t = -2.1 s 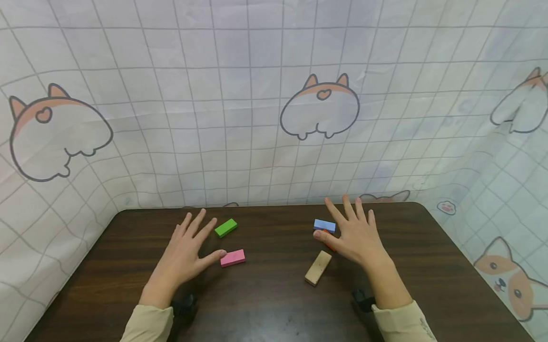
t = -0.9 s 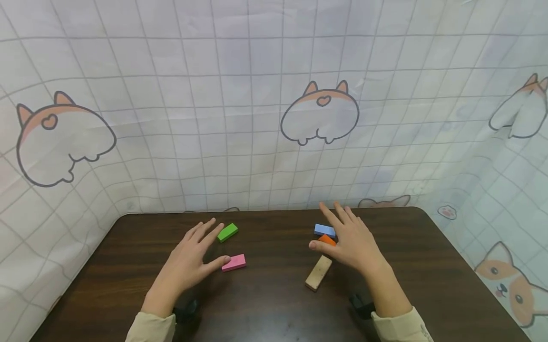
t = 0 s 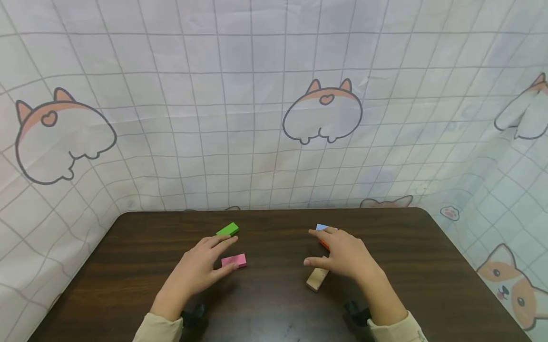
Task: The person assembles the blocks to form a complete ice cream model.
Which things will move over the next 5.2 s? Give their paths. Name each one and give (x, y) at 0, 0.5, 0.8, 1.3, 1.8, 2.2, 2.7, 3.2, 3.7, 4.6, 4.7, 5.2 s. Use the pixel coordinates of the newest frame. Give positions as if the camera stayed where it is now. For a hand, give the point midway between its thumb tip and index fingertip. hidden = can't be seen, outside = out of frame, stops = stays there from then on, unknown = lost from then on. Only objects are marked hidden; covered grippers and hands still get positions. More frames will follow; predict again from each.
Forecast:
long natural wood block: (319, 275) (319, 275) (318, 274) (316, 275) (313, 275) (310, 274) (307, 273) (299, 278) (291, 283) (284, 286) stops
pink block: (235, 261) (235, 261) (235, 262) (234, 261) (235, 262) (236, 261) (237, 262) (244, 260) (251, 260) (264, 258) stops
left hand: (239, 248) (239, 256) (238, 259) (233, 260) (233, 259) (234, 260) (236, 260) (243, 258) (249, 256) (261, 255) stops
right hand: (305, 243) (309, 259) (310, 266) (312, 271) (310, 273) (307, 272) (305, 268) (299, 277) (292, 282) (285, 285) (284, 285) (287, 274)

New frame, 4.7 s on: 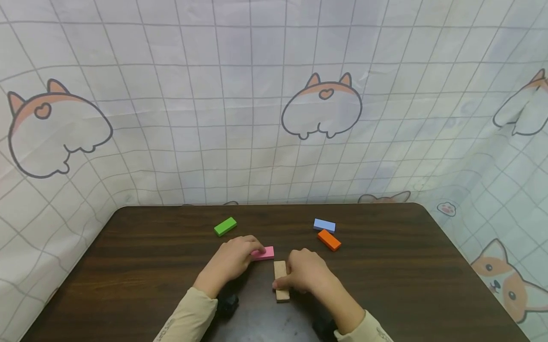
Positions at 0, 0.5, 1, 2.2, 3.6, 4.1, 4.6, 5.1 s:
pink block: (262, 253) (264, 253) (264, 254) (269, 256) (275, 255) (277, 254) stops
left hand: (260, 250) (261, 250) (252, 254) (256, 259) (262, 260) (263, 260) (266, 262) (267, 263)
right hand: (282, 280) (285, 269) (281, 246) (275, 258) (284, 259) (286, 259) stops

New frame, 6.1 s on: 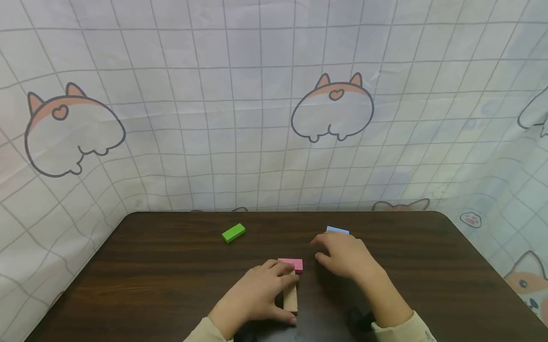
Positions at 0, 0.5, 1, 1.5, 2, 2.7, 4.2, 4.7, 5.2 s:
orange block: (341, 248) (340, 247) (340, 247) (334, 249) (329, 247) (321, 248) (305, 254) (302, 254) (298, 253)
right hand: (312, 248) (337, 244) (339, 247) (335, 247) (330, 244) (321, 245) (304, 252) (301, 252) (299, 251)

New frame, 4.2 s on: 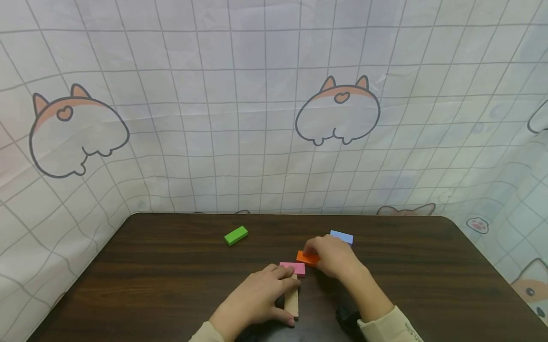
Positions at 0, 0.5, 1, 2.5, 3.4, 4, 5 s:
orange block: (308, 258) (305, 258) (301, 258) (290, 257) (290, 257) (286, 256) (286, 256)
left hand: (297, 297) (297, 297) (297, 297) (296, 297) (298, 296) (269, 256) (236, 237)
right hand: (307, 256) (304, 256) (303, 256) (294, 260) (294, 259) (291, 260) (287, 276)

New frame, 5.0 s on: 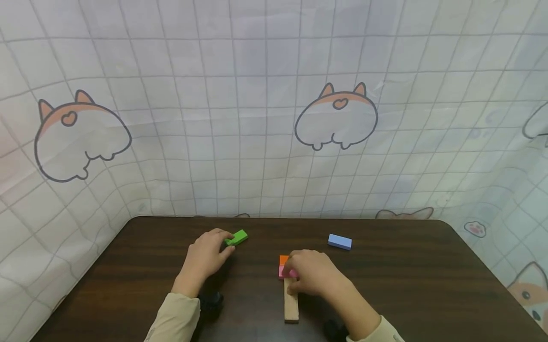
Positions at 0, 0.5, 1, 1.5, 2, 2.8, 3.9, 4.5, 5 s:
green block: (236, 238) (237, 239) (237, 238) (241, 241) (246, 242) (255, 245) (267, 248) (273, 249) (278, 250)

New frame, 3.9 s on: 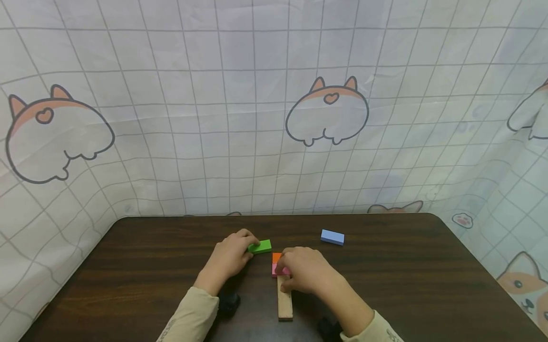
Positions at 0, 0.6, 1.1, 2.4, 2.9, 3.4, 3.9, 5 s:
green block: (259, 247) (266, 248) (271, 248) (282, 248) stops
left hand: (256, 247) (264, 250) (269, 252) (271, 251) (271, 252) (273, 251) (277, 254) (284, 260)
right hand: (280, 278) (279, 278) (280, 278) (280, 278) (279, 278) (279, 277) (291, 248) (323, 240)

